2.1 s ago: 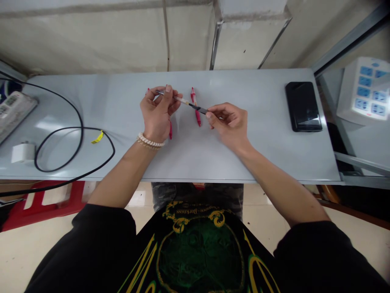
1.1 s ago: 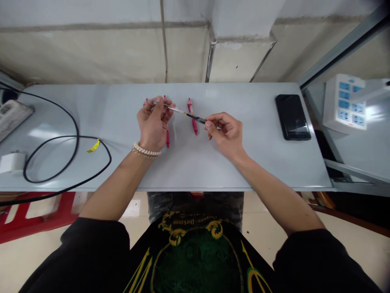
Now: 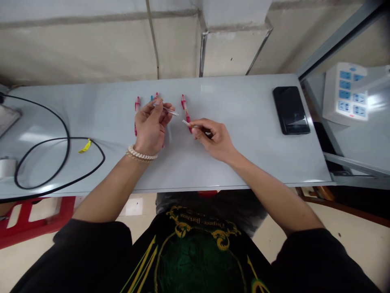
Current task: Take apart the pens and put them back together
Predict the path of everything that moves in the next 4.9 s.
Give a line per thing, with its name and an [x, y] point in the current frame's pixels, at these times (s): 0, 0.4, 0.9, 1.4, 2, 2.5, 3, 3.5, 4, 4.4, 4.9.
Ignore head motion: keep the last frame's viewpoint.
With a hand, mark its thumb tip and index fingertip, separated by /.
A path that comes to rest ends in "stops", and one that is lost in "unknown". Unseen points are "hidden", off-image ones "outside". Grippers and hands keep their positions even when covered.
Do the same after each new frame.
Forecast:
black pen with clear barrel: [166, 109] [175, 116] [167, 111] [166, 110] [171, 113] [172, 113] [172, 113] [167, 109] [176, 115] [181, 116] [177, 114]
black pen grip with refill: [195, 128] [184, 140] [193, 127] [195, 125] [201, 118] [202, 119] [200, 115] [194, 124] [195, 122] stops
left hand: [164, 96]/[164, 103] [174, 103]/[173, 108] [165, 97]/[164, 104] [164, 97]/[163, 104] [167, 102]/[169, 104] [170, 99]/[168, 104] [167, 99]/[166, 104] [161, 94]/[160, 98] [171, 104]/[169, 107] [181, 103]/[172, 110] [174, 100]/[167, 107]
right hand: [190, 129]/[186, 129] [186, 142]/[175, 141] [191, 131]/[187, 130] [193, 127]/[190, 127] [194, 125]/[194, 117] [194, 124]/[196, 122] [196, 123]/[194, 118] [193, 127]/[188, 123] [194, 126]/[193, 125] [200, 121]/[198, 125] [197, 123]/[199, 125]

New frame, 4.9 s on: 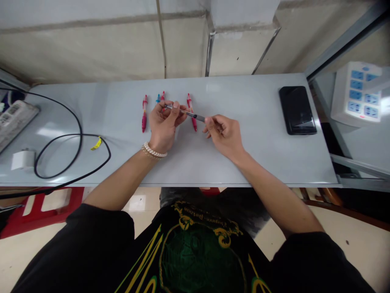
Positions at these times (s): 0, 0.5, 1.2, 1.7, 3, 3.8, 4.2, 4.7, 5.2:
black pen with clear barrel: [183, 112] [183, 111] [184, 113] [166, 121] hidden [176, 112] hidden hidden hidden
black pen grip with refill: [200, 118] [201, 119] [199, 120] [179, 134] hidden hidden hidden hidden hidden
pink pen grip with refill: [194, 125] [194, 125] [194, 125] [194, 125] [194, 125] [204, 119] [204, 120] [199, 121] [199, 122]
left hand: [181, 98]/[173, 105] [180, 98]/[172, 102] [181, 100]/[175, 106] [145, 91]/[156, 114] unknown
right hand: [202, 120]/[204, 123] [200, 122]/[203, 119] [202, 121]/[201, 127] [195, 127]/[199, 130] [195, 134]/[190, 124] [206, 122]/[207, 123] [205, 120]/[207, 123] [202, 120]/[203, 119] [198, 123]/[199, 131]

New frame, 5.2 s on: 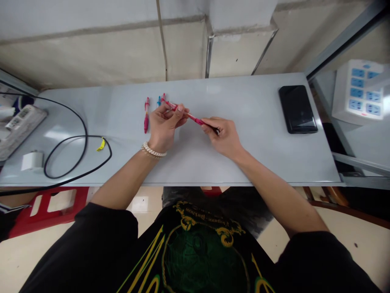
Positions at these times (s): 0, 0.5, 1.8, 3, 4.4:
pink pen with clear barrel: [185, 113] [184, 111] [161, 101] [166, 104] [185, 112]
pink pen grip with refill: [199, 122] [198, 118] [200, 114] stops
left hand: [184, 103]/[180, 110] [179, 98]/[176, 106] [156, 92]/[162, 100] [165, 91]/[167, 100] [183, 101]/[180, 110]
right hand: [199, 123]/[200, 131] [202, 119]/[203, 117] [206, 115]/[208, 119] [205, 120]/[212, 119] [203, 121]/[204, 120]

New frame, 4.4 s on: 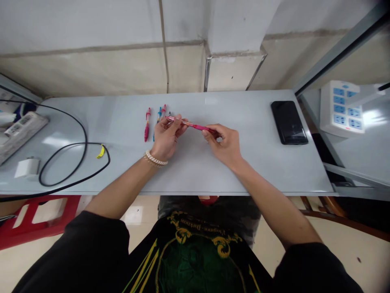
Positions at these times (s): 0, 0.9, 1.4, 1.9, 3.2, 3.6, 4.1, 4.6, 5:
pink pen grip with refill: [200, 128] [197, 130] [195, 132] [198, 134] [191, 133] [192, 136] stops
left hand: [183, 113]/[179, 120] [182, 111]/[179, 118] [183, 112]/[179, 119] [185, 113]/[181, 120] [177, 108]/[175, 114] [180, 111]/[180, 115] stops
right hand: [201, 131]/[202, 131] [199, 133]/[202, 139] [199, 134]/[201, 140] [200, 132]/[202, 144] [191, 141]/[192, 135] [190, 142]/[193, 145] [187, 145]/[192, 143] [189, 152]/[189, 143] [190, 143]/[192, 145]

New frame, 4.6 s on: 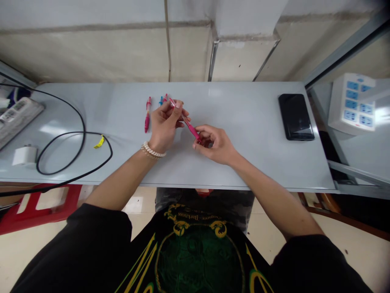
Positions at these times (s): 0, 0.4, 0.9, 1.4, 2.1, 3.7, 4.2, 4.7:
pink pen with clear barrel: [183, 117] [183, 116] [181, 117] [174, 118] [168, 124] hidden hidden hidden
pink pen grip with refill: [193, 131] [195, 129] [190, 130] [179, 131] [169, 133] hidden hidden hidden
bunch of coloured pens: hidden hidden hidden hidden [161, 120] [184, 133] [184, 132] [182, 130]
left hand: [182, 99]/[183, 106] [182, 100]/[183, 107] [183, 100]/[181, 103] [184, 109]/[170, 91] [169, 122]/[152, 95] [204, 136]/[193, 129] [201, 134]/[193, 132] [200, 136]/[193, 135]
right hand: [191, 145]/[192, 136] [192, 135]/[195, 138] [191, 135]/[192, 135] [195, 138]/[193, 136] [195, 140]/[193, 138] [175, 142]/[175, 135] [175, 144]/[170, 129] [179, 146]/[168, 129]

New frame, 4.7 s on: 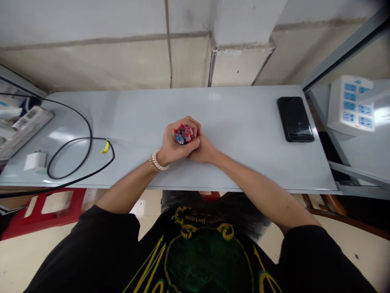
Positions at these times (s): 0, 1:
bunch of coloured pens: [184, 134] [185, 146]
left hand: [202, 140]/[195, 139] [207, 147]/[190, 152]
right hand: [181, 150]/[170, 134] [175, 150]/[175, 148]

